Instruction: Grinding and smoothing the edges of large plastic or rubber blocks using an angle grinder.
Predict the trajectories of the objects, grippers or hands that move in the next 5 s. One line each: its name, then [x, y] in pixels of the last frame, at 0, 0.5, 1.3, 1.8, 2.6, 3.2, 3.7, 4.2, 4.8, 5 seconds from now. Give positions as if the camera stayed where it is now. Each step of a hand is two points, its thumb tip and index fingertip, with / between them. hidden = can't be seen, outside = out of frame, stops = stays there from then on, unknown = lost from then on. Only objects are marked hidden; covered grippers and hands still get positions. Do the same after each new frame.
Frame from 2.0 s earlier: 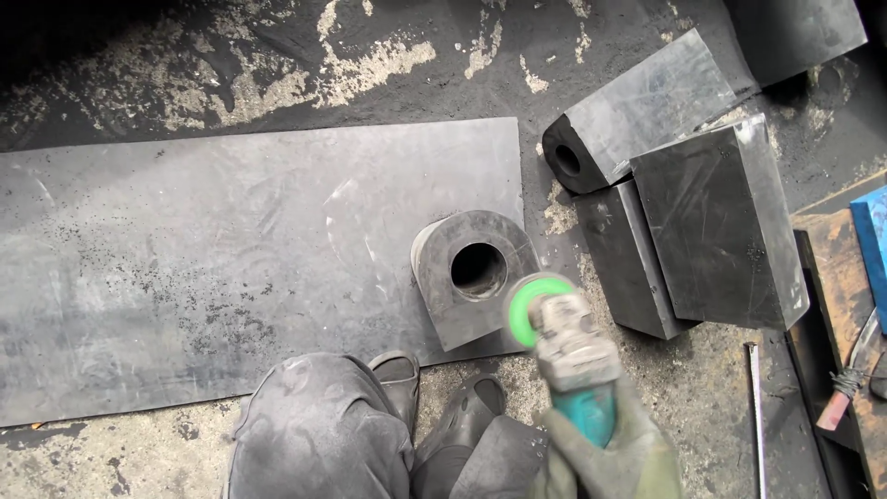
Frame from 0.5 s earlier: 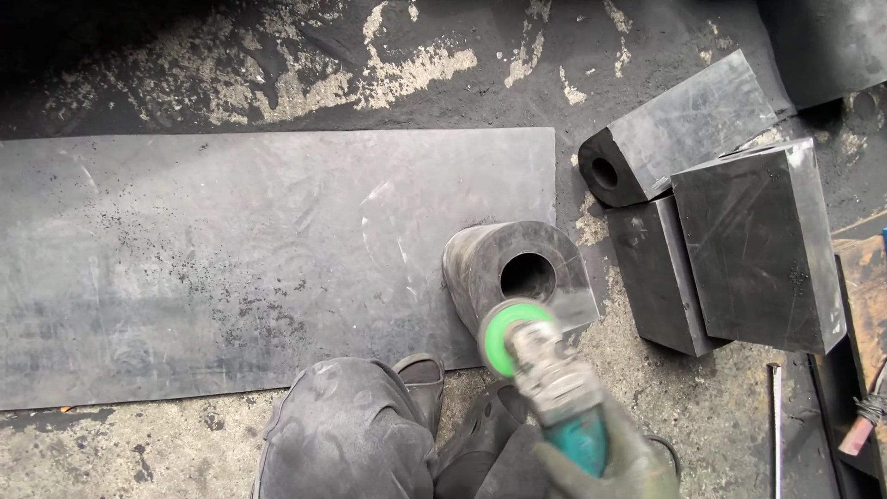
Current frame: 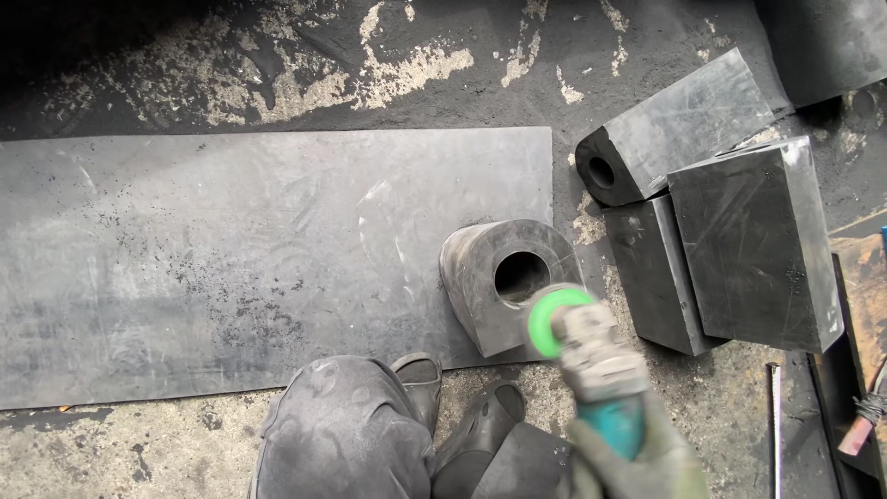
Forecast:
teal angle grinder with green disc: [600, 365] [720, 380] [603, 430] [546, 443] [542, 439] [544, 437] [569, 421] [570, 419] [588, 407] [568, 417]
dark D-shaped rubber block with hole: [513, 284] [513, 284] [498, 296] stops
right hand: [575, 434]/[612, 380] [688, 433]/[710, 397] [583, 491]/[626, 428] outside/[576, 414] [543, 493]/[579, 413] [545, 498]/[579, 412] [559, 479]/[597, 405] [551, 482]/[589, 409] [562, 468]/[603, 397] [553, 476]/[588, 399]

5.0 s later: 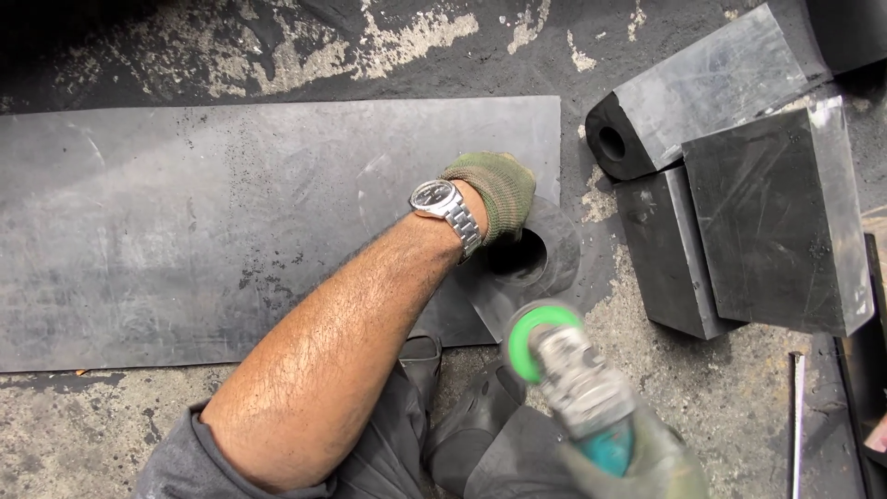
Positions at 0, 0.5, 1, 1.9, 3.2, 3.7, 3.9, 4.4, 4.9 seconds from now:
teal angle grinder with green disc: [585, 390] [571, 387] [562, 386] [564, 384] [569, 398] [680, 370] [591, 396] [548, 410] [545, 415]
left hand: [507, 224]/[504, 202] [508, 232]/[504, 204] [509, 229]/[508, 206] [509, 235]/[516, 207] [501, 223]/[505, 206] [501, 237]/[501, 206] [516, 244]/[543, 211] [518, 233]/[543, 213] [516, 226]/[532, 215]
right hand: [566, 446]/[608, 373] [564, 439]/[605, 370] [560, 436]/[596, 365] [556, 440]/[598, 366] [568, 450]/[607, 380] [633, 422]/[685, 380] [575, 454]/[624, 383] [540, 464]/[578, 382] [543, 462]/[584, 385]

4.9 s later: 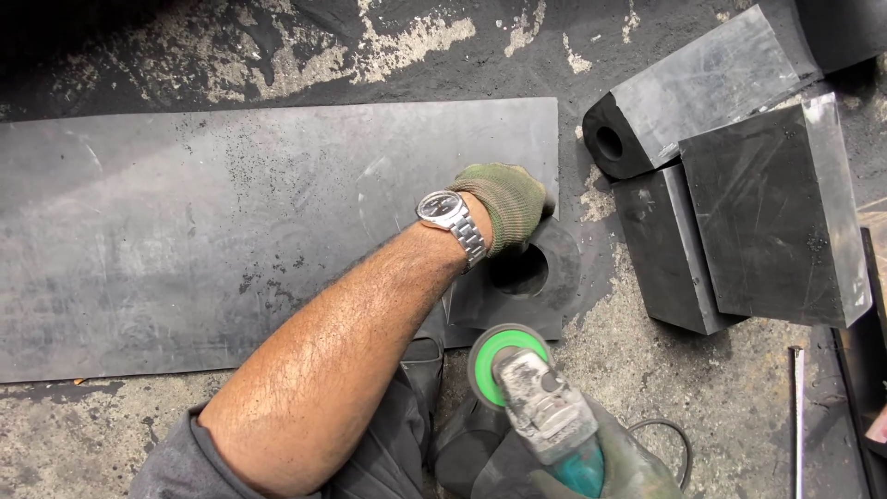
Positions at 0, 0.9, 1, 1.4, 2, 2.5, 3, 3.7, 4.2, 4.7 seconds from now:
teal angle grinder with green disc: [547, 414] [564, 393] [578, 390] [567, 389] [623, 359] [606, 372] [691, 363] [545, 416] [570, 400] [551, 410]
left hand: [516, 226]/[531, 215] [506, 221]/[510, 210] [507, 222]/[512, 212] [504, 221]/[513, 212] [502, 217]/[509, 211] [493, 214]/[500, 207] [493, 250]/[477, 215] [510, 264]/[565, 206] [514, 232]/[514, 209] [513, 230]/[515, 208]
right hand: [546, 462]/[586, 384] [588, 428]/[632, 364] [586, 426]/[627, 362] [566, 443]/[610, 371] [587, 422]/[633, 358] [579, 438]/[619, 369] [638, 422]/[682, 373] [539, 471]/[578, 381] [566, 453]/[603, 381] [554, 465]/[590, 382]

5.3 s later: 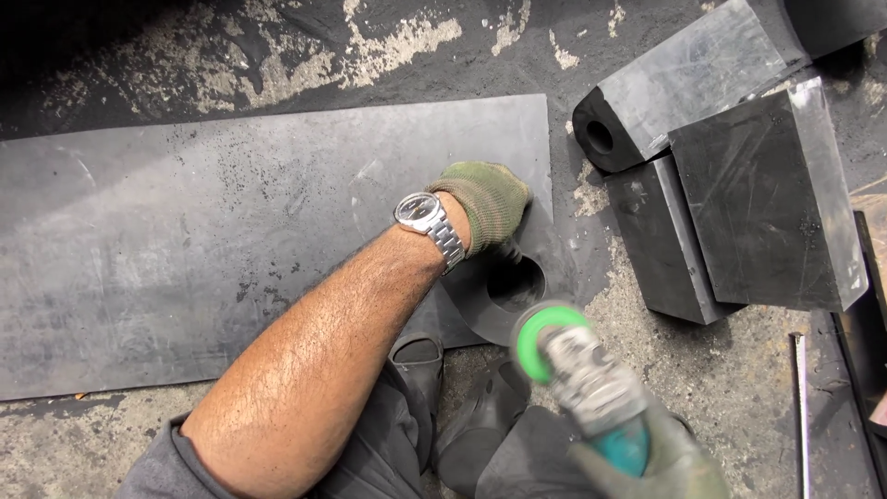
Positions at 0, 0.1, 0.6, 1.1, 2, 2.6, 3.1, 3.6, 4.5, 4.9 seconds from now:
teal angle grinder with green disc: [596, 388] [617, 375] [611, 380] [568, 391] [564, 412] [601, 391] [566, 408] [534, 425] [538, 424] [537, 411]
dark D-shaped rubber block with hole: [511, 279] [508, 278] [505, 276] [507, 272] [502, 275] [496, 275] [492, 286] stops
left hand: [503, 241]/[503, 215] [503, 231]/[500, 211] [502, 224]/[499, 208] [503, 229]/[499, 211] [500, 217]/[497, 208] [497, 207]/[497, 197] [529, 234]/[544, 236] [514, 238]/[527, 237] [505, 227]/[504, 223] [508, 228]/[503, 225]
right hand: [578, 453]/[617, 374] [592, 443]/[634, 373] [580, 450]/[624, 380] [565, 457]/[602, 375] [564, 471]/[603, 389] [585, 452]/[618, 382] unknown

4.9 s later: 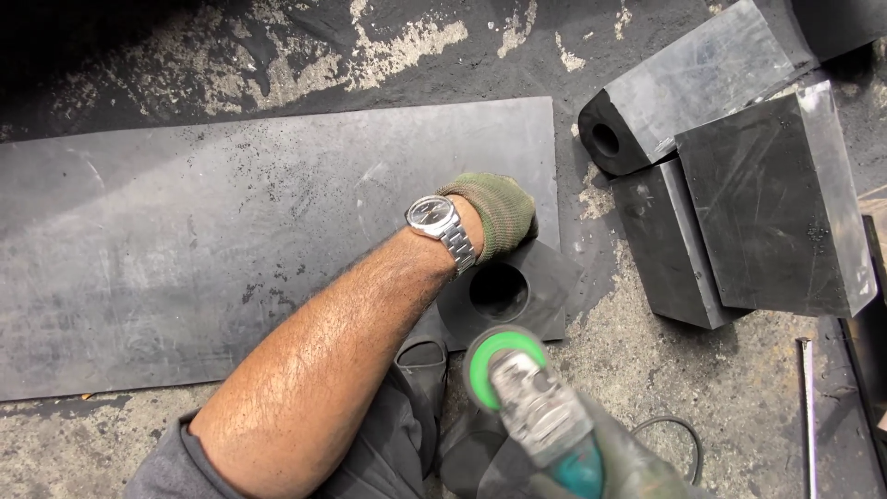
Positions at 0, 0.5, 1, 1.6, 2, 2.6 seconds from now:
teal angle grinder with green disc: [543, 414] [533, 423] [565, 408] [602, 363] [594, 360] [588, 380]
left hand: [515, 230]/[510, 228] [515, 232]/[513, 229] [513, 234]/[514, 233] [507, 237]/[521, 241] [499, 234]/[507, 235] [484, 222]/[486, 221]
right hand: [556, 466]/[584, 384] [541, 480]/[567, 386] [557, 472]/[588, 388] [588, 433]/[631, 370] [576, 428]/[627, 361] [590, 442]/[633, 370]

